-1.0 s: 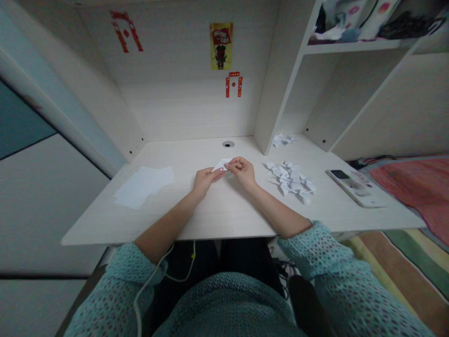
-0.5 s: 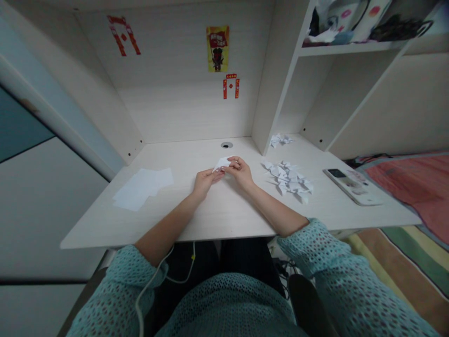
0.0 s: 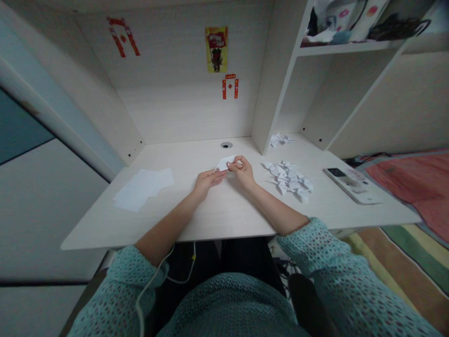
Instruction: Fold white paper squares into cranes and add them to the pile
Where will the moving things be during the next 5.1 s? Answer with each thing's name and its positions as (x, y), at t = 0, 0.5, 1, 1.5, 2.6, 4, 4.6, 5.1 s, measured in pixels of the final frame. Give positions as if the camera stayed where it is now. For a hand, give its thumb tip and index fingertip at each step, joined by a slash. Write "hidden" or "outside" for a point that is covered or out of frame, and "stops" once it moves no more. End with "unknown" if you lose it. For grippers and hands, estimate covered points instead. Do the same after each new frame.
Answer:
partly folded white paper crane: (225, 164) (226, 168) (218, 164) (216, 164) (218, 166) (215, 163) stops
left hand: (220, 170)/(224, 170) (223, 171)/(219, 163) (216, 167)/(213, 168) (219, 170)/(208, 154) (218, 169)/(219, 163) (212, 166)/(214, 164) stops
right hand: (228, 164)/(235, 163) (231, 164)/(229, 156) (220, 173)/(222, 164) (223, 170)/(221, 165) stops

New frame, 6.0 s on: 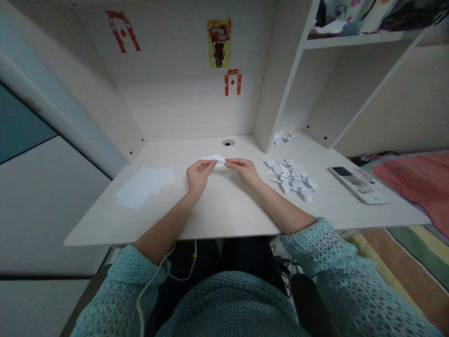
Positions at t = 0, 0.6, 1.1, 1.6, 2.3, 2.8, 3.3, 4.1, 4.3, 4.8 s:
left hand: (217, 163)/(214, 162) (217, 163)/(214, 163) (219, 167)/(203, 166) (219, 165)/(204, 158) (214, 163)/(198, 150) (215, 163)/(202, 152) (217, 165)/(205, 153) (218, 166)/(204, 152) (219, 167)/(211, 153) (219, 168)/(219, 162)
right hand: (226, 165)/(226, 161) (228, 166)/(229, 163) (225, 168)/(232, 167) (225, 167)/(237, 169) (226, 167)/(234, 166) (225, 167)/(227, 165) (222, 168)/(220, 168) (225, 166)/(223, 163) stops

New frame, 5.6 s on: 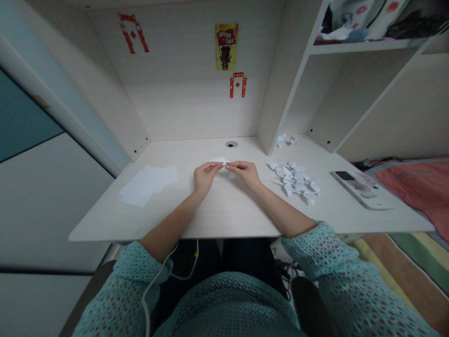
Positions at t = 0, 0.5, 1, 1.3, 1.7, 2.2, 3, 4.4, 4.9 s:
left hand: (222, 166)/(222, 165) (221, 165)/(219, 163) (220, 165)/(220, 163) (222, 166)/(221, 163) (220, 165)/(219, 162) (220, 164)/(219, 162) (220, 165)/(219, 163) (219, 165)/(212, 159) (222, 165)/(212, 157)

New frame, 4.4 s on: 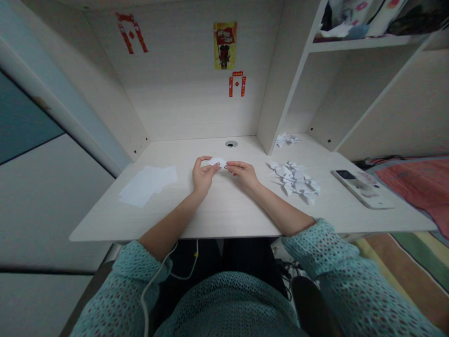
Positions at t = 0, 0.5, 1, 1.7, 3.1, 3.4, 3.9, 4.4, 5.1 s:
left hand: (219, 164)/(211, 158) (221, 165)/(212, 156) (217, 163)/(207, 156) (216, 163)/(206, 155) (221, 166)/(222, 162) (221, 167)/(222, 164) (224, 168)/(223, 165) (222, 168)/(220, 165) (221, 166)/(219, 166)
right hand: (227, 168)/(228, 165) (224, 170)/(228, 165) (225, 169)/(227, 165) (233, 161)/(228, 157) (226, 170)/(224, 164) (226, 168)/(225, 165) stops

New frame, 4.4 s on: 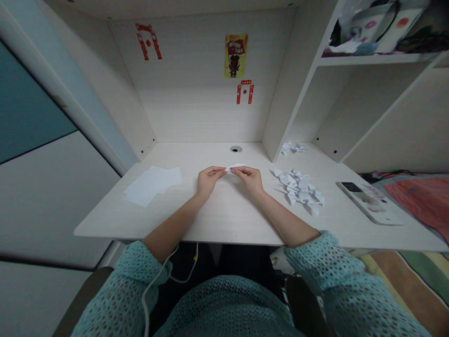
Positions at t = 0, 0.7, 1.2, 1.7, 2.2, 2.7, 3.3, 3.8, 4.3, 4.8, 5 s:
partly folded white paper crane: (229, 168) (228, 169) (229, 168) (229, 167) (229, 166) (231, 167) (233, 167) (236, 169) stops
left hand: (226, 172)/(225, 170) (225, 171)/(223, 170) (225, 170)/(224, 167) (225, 170)/(225, 166) (225, 171)/(224, 165) (226, 170)/(224, 164) (225, 170)/(222, 162) (231, 174)/(231, 175) (234, 177)/(234, 180) stops
right hand: (232, 171)/(231, 170) (232, 171)/(231, 164) (233, 170)/(231, 167) (232, 169)/(231, 166) (233, 170)/(233, 167) (234, 170)/(234, 167) (236, 169)/(245, 172) (236, 169)/(245, 167) (232, 171)/(231, 177) (235, 168)/(235, 174) (235, 168)/(236, 175)

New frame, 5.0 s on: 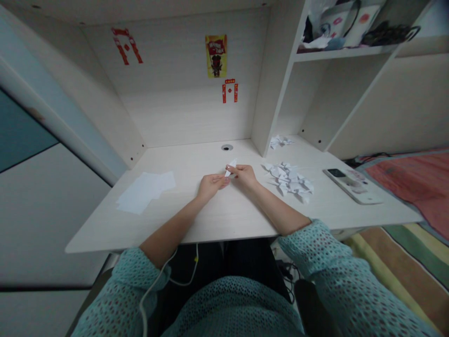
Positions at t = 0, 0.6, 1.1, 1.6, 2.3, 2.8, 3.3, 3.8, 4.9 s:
partly folded white paper crane: (230, 168) (233, 166) (225, 172) (222, 168) (222, 168) (223, 169) (222, 168) (224, 169) (222, 173)
left hand: (228, 177)/(228, 178) (226, 179)/(225, 174) (221, 172)/(221, 172) (222, 173)/(220, 170) (222, 173)/(222, 169) (221, 173)/(221, 169) (220, 171)/(221, 170) (222, 173)/(223, 169) (220, 173)/(218, 167)
right hand: (227, 167)/(228, 173) (234, 160)/(232, 165) (223, 172)/(224, 164) (226, 169)/(224, 168) (226, 170)/(225, 169) (223, 170)/(224, 170) (226, 169)/(224, 171) (225, 171)/(227, 171) (222, 171)/(223, 172)

